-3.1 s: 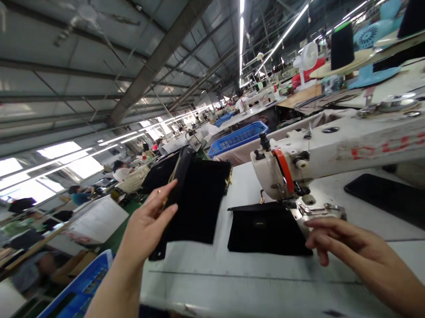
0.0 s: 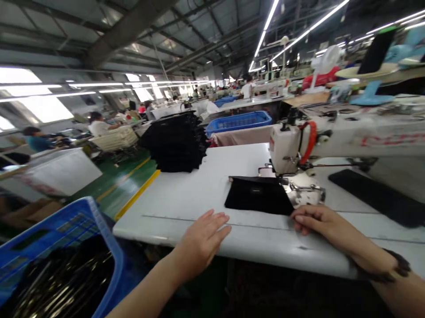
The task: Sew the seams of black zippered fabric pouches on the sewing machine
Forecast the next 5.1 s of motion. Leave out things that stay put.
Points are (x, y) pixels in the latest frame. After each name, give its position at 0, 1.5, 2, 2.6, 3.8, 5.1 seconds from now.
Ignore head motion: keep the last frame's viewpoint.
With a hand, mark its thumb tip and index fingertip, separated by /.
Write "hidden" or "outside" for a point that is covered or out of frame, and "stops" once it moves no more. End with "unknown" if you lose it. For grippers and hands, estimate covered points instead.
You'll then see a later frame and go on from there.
left hand: (216, 236)/(229, 229) (278, 204)/(280, 194) stops

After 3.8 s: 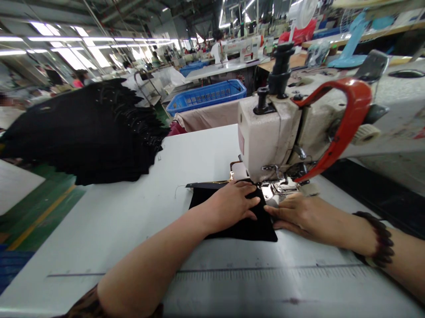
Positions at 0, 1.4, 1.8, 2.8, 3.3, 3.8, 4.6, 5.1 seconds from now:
black zippered fabric pouch with small label: (230, 212) (233, 210) (233, 212) (233, 215) (233, 214) (231, 208) (230, 201) (227, 198)
left hand: (257, 219)/(257, 203) (257, 218)/(258, 201) (258, 220)/(258, 204) (259, 222)/(259, 204) (258, 222)/(259, 204) (256, 215)/(258, 199) (254, 207)/(257, 194) (261, 236)/(259, 215)
right hand: (273, 223)/(266, 213) (300, 175)/(302, 187) (301, 174)/(302, 187) (299, 177)/(294, 185) unknown

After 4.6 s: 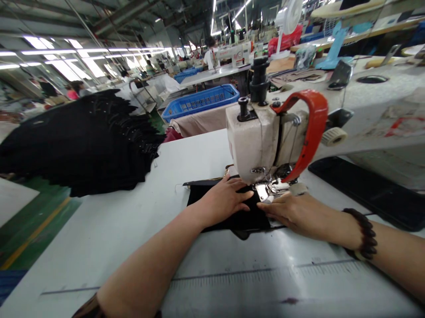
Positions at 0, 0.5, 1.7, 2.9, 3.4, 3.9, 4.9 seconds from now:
black zippered fabric pouch with small label: (226, 204) (222, 201) (223, 203) (220, 202) (220, 194) (216, 186) (213, 180)
left hand: (250, 209)/(253, 195) (258, 237)/(256, 217) (259, 227)/(261, 220) (256, 228)/(260, 223) (251, 219)/(257, 212) (248, 208)/(253, 203) (247, 194)/(250, 191)
right hand: (268, 210)/(259, 211) (287, 213)/(281, 206) (280, 248)/(272, 235) (276, 242)/(270, 233) (271, 231)/(264, 218) stops

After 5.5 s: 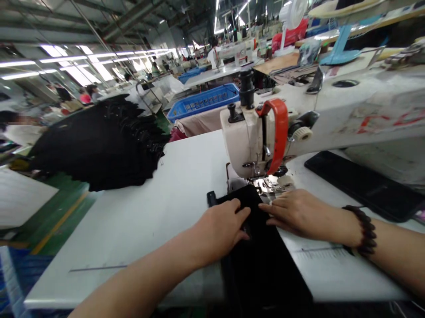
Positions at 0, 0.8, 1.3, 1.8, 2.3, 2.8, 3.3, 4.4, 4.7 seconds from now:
black zippered fabric pouch with small label: (259, 247) (248, 243) (244, 238) stops
left hand: (244, 233)/(248, 209) (238, 238)/(251, 223) (272, 301)/(275, 278) (259, 292)/(270, 276) (270, 303)/(280, 285) (267, 304)/(279, 283) (265, 308)/(276, 286) (273, 312)/(278, 288) (277, 312)/(278, 287)
right hand: (266, 219)/(260, 210) (268, 226)/(257, 215) (310, 307)/(299, 300) (302, 307)/(284, 293) (301, 311)/outside (304, 314)/outside (301, 311)/outside (302, 309)/outside (306, 312)/(290, 304)

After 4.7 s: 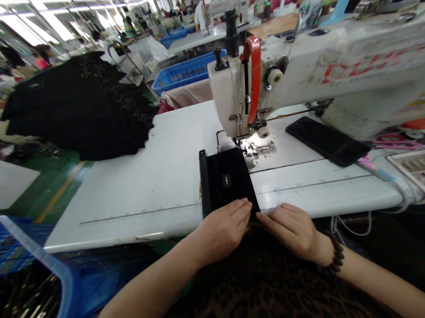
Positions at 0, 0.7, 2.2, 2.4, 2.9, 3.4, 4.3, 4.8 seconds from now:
black zippered fabric pouch with small label: (228, 183) (226, 178) (216, 142) (215, 137) (213, 135) (212, 134) (214, 175) (215, 176)
left hand: (250, 223)/(253, 212) (242, 213)/(248, 207) (231, 162)/(236, 157) (230, 159)/(234, 154) (229, 157)/(233, 151) (229, 155)/(233, 150) (236, 185)/(244, 170) (241, 189)/(248, 179)
right hand: (269, 222)/(259, 218) (263, 213)/(263, 223) (249, 161)/(241, 158) (250, 161)/(241, 160) (250, 162)/(242, 160) (247, 160)/(242, 161) (259, 174)/(250, 176) (261, 185)/(261, 188)

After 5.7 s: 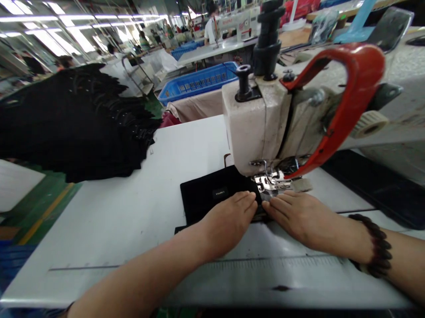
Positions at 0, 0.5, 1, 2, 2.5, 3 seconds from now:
black zippered fabric pouch with small label: (219, 200) (217, 190) stops
left hand: (247, 215)/(257, 205) (243, 204)/(253, 195) (245, 206)/(254, 194) (247, 208)/(255, 199) (247, 203)/(255, 197) (251, 203)/(250, 205)
right hand: (274, 213)/(269, 215) (270, 200)/(263, 200) (270, 198)/(263, 199) (285, 213)/(279, 206) (280, 199)/(266, 199) (279, 203)/(267, 205)

